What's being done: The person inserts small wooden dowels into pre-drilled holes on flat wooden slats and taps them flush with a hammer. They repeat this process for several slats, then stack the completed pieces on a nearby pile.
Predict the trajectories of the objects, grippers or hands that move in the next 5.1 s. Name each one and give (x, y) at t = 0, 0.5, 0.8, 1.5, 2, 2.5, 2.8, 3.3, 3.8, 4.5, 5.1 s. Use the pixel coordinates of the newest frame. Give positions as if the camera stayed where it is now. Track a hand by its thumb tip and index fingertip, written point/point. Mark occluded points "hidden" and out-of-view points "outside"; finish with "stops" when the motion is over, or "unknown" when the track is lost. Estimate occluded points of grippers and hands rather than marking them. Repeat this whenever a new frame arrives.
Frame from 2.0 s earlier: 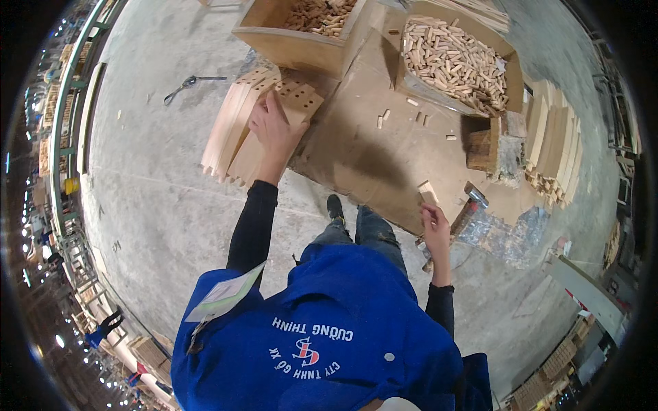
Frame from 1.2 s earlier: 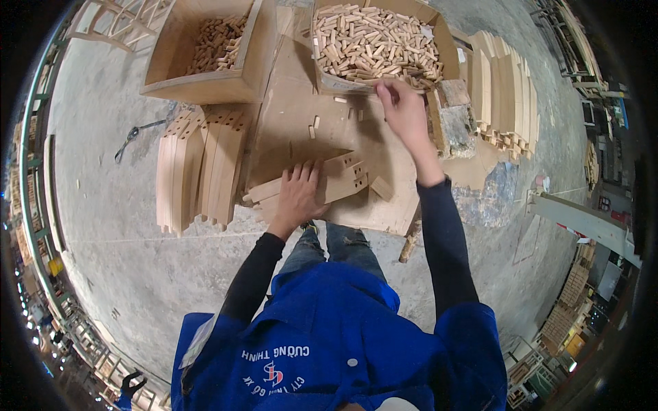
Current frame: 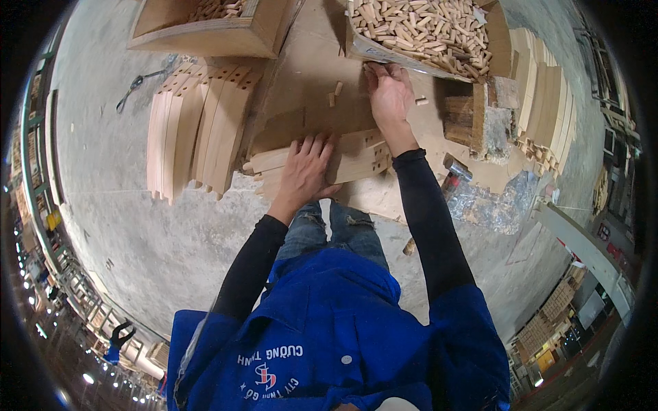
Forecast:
handful of small wooden dowels: (387, 72) (386, 114) (420, 126) (348, 51) (404, 121) (387, 164) (382, 164) (383, 161) (383, 152) (379, 152) (381, 144)
right hand: (371, 73)/(374, 64) (385, 116)/(379, 109) (427, 121)/(418, 121) (342, 66)/(349, 49) (400, 118)/(399, 122) (382, 163)/(387, 166) (384, 167)/(385, 158) (377, 163)/(380, 155) (385, 148)/(386, 148) (381, 151)/(380, 144) (385, 133)/(383, 126)

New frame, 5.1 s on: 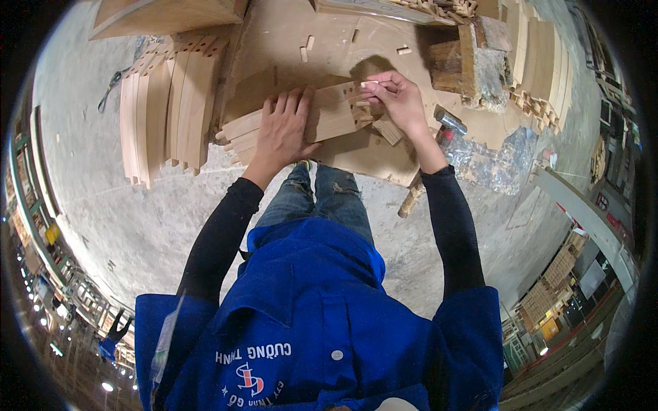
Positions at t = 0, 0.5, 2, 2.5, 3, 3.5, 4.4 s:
hammer with wooden handle: (441, 145) (441, 145) (490, 207) (477, 188) (416, 157) (362, 149) (361, 131)
handful of small wooden dowels: (364, 99) (359, 104) (356, 120) (355, 119) (356, 119) hidden hidden
right hand: (367, 86)/(365, 79) (359, 91)/(364, 88) (499, 213)/(471, 204) (476, 183)/(453, 175) (411, 158)/(397, 155) (357, 149)/(359, 153) (356, 132)/(367, 135)

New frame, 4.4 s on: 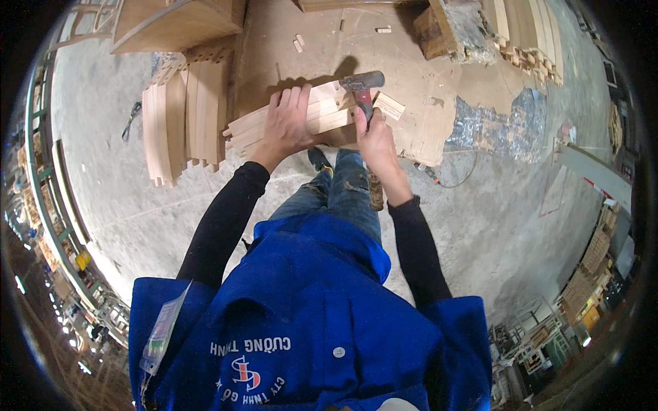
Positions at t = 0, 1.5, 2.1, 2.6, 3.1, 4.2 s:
hammer with wooden handle: (366, 113) (443, 113) (444, 112) (444, 112) (444, 112) (446, 125)
left hand: (323, 132)/(309, 87) (285, 142)/(234, 115) (266, 152)/(225, 125) (262, 155)/(228, 133) (255, 158)/(225, 133) (316, 143)/(299, 96)
right hand: (359, 111)/(372, 115) (437, 119)/(457, 104) (436, 118)/(454, 106) (435, 119)/(454, 105) (435, 119)/(454, 106) outside

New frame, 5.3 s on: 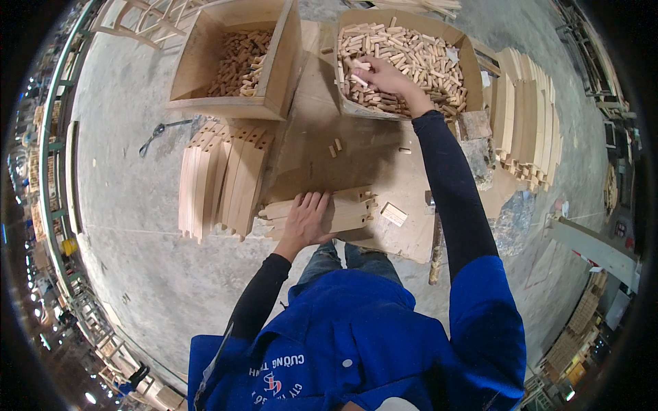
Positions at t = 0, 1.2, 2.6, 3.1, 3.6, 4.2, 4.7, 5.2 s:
handful of small wooden dowels: (360, 71) (404, 63) (378, 208) (372, 211) (371, 208) (378, 201) (371, 198) (374, 192)
right hand: (355, 73)/(356, 59) (415, 56)/(395, 53) (374, 212)/(379, 204) (379, 218)/(372, 208) (372, 213)/(372, 207) (378, 204)/(382, 198) (376, 200)/(369, 194) (378, 193)/(373, 183)

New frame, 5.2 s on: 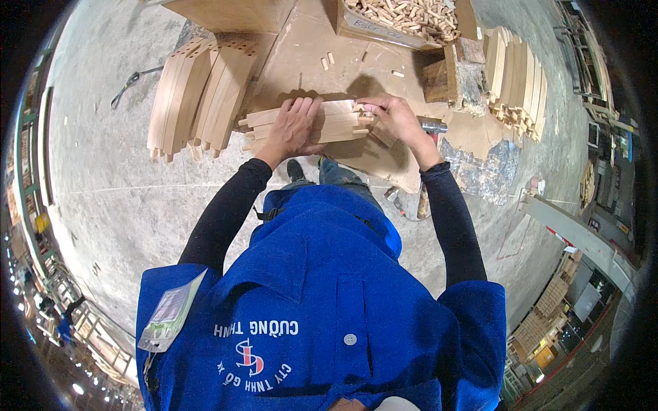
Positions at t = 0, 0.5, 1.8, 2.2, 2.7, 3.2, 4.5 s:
hammer with wooden handle: (433, 141) (433, 141) (433, 141) (433, 141) (440, 152) (386, 158) (377, 136)
right hand: (368, 110)/(363, 100) (359, 108)/(362, 105) (364, 118)/(363, 112) (360, 114)/(362, 106) (424, 161)/(433, 164) (378, 167)/(372, 176) (388, 138)/(380, 149)

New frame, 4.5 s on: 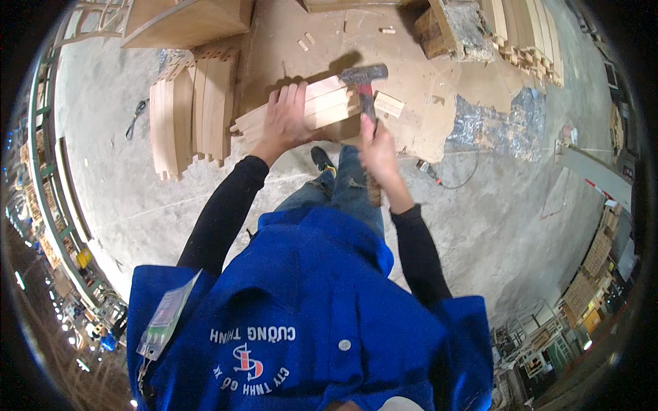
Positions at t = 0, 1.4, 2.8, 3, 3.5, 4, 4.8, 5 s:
bundle of drilled wooden slats: (294, 113) (293, 114) (291, 115) (293, 110) (303, 121) (283, 169) (271, 211) (294, 214)
small flat wooden block: (389, 104) (389, 104) (389, 104) (389, 104) (386, 103) (405, 107) (345, 158) (469, 100)
hammer with wooden handle: (367, 108) (381, 113) (350, 116) (399, 115) (432, 223) stops
handful of small wooden dowels: hidden hidden hidden (347, 91) (337, 89) (323, 126) (331, 174) (366, 168)
left hand: (326, 128)/(306, 86) (324, 124)/(302, 82) (322, 121)/(302, 80) (322, 122)/(302, 82) (318, 146)/(297, 84) (291, 218)/(274, 113) (284, 261)/(255, 130) (296, 269)/(275, 133)
right hand: (389, 107)/(386, 121) (376, 126)/(385, 127) (362, 121)/(369, 122) (392, 115)/(402, 114) (382, 111)/(392, 92) (427, 127)/(421, 100) (376, 213)/(386, 159) (540, 191)/(548, 113)

